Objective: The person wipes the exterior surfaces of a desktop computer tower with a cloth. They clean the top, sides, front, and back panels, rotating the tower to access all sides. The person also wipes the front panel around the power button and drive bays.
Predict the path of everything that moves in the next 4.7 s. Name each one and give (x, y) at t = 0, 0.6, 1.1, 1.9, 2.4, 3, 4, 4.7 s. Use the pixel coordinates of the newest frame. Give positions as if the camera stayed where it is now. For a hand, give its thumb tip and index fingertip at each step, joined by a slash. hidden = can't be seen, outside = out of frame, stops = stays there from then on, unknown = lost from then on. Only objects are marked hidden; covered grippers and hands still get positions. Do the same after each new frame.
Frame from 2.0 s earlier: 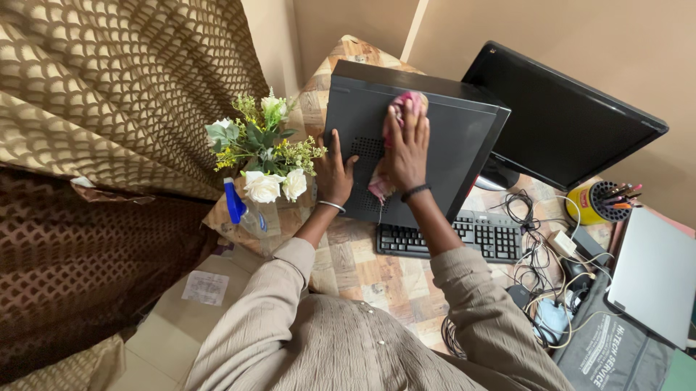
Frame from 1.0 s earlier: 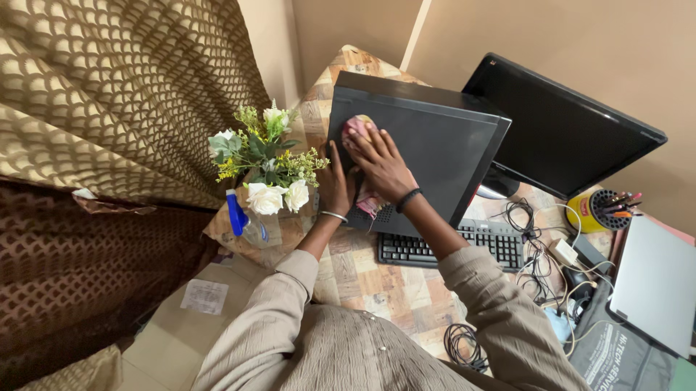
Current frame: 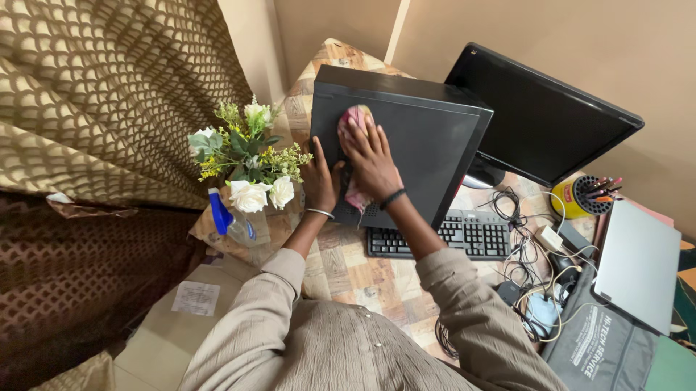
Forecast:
pink checked cloth: (357, 136) (392, 137) (426, 163) (444, 153) (440, 157) (425, 161) (441, 178) (422, 189)
right hand: (359, 161)/(344, 131) (384, 155)/(382, 125) (416, 178)/(422, 149) (437, 165)/(442, 134) (435, 170)/(438, 139) (421, 175)/(420, 145) (427, 194)/(437, 164) (413, 201)/(424, 174)

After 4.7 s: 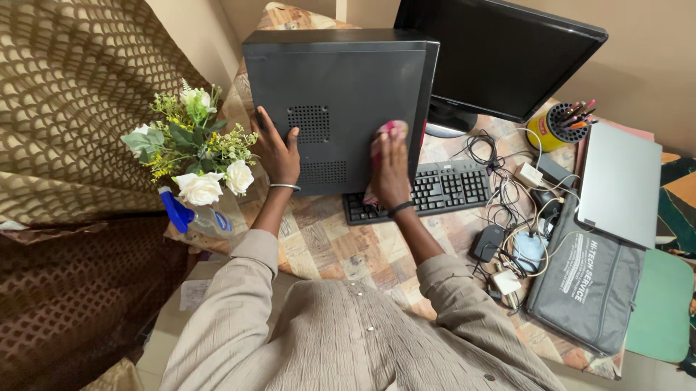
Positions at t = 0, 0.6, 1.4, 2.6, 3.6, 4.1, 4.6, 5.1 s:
pink checked cloth: (388, 147) (393, 144) (387, 159) (334, 150) (305, 135) (337, 132) (349, 158) (339, 176)
left hand: (298, 126)/(258, 107) (298, 127)/(259, 109) (298, 130)/(260, 111) (294, 132)/(259, 114) (286, 137)/(260, 115) stops
right hand: (382, 161)/(387, 131) (386, 162)/(388, 133) (364, 192)/(380, 153) (336, 177)/(323, 147) (306, 157)/(286, 133) (339, 161)/(322, 131) (331, 203)/(339, 156) (334, 210)/(329, 178)

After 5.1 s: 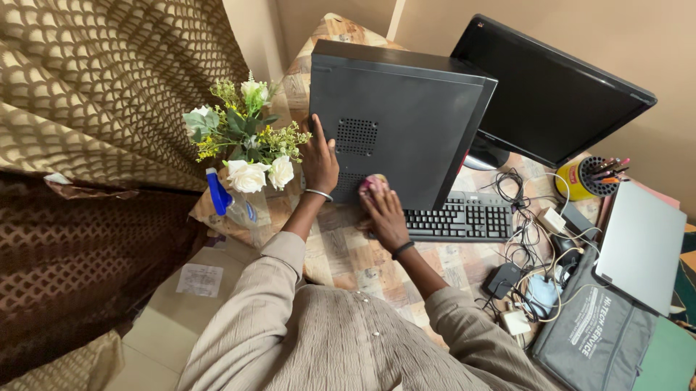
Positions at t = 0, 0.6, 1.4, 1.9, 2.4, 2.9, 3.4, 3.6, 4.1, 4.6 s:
pink checked cloth: (374, 190) (367, 154) (363, 114) (367, 106) (367, 110) (368, 116) (356, 131) (358, 138) (335, 133) (338, 107)
left hand: (334, 141)/(313, 116) (331, 141)/(310, 117) (331, 146)/(321, 119) (363, 138)/(355, 110) (371, 143)/(370, 107) (382, 140)/(374, 109) (380, 160)/(359, 128) (378, 162)/(364, 129) (355, 152)/(334, 125) (355, 130)/(342, 99)
right hand: (363, 222)/(365, 190) (366, 184)/(356, 154) (361, 123)/(381, 70) (365, 121)/(381, 71) (374, 134)/(380, 79) (396, 103)/(391, 64) (388, 92)/(389, 61) stops

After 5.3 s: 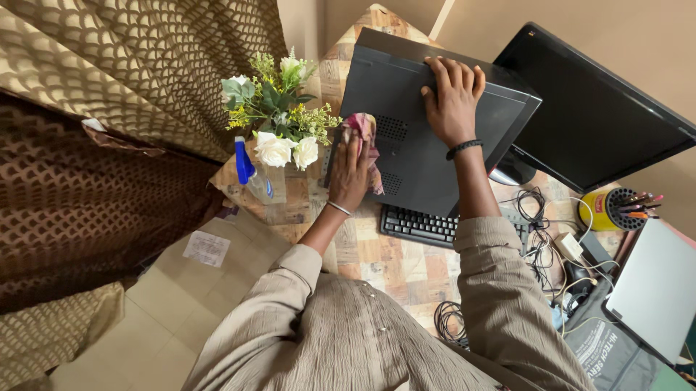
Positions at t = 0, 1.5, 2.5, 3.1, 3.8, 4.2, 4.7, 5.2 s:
pink checked cloth: (362, 143) (363, 166) (338, 175) (383, 136) (395, 116) (388, 146) (385, 154) (382, 158)
black computer tower: (426, 125) (425, 123) (426, 122) (425, 123) (425, 132) (421, 136) (419, 136) (418, 140)
left hand: (369, 166)/(366, 136) (369, 188)/(368, 161) (349, 190)/(346, 167) (388, 157)/(391, 133) (399, 144)/(403, 109) (397, 171)/(400, 139) (395, 176)/(398, 146) (394, 178)/(396, 151)
right hand: (424, 91)/(430, 60) (423, 87)/(429, 56) (423, 86)/(429, 56) (432, 86)/(435, 55) (455, 98)/(460, 77) (481, 106)/(473, 85) (480, 107)/(479, 99) (510, 112)/(527, 107)

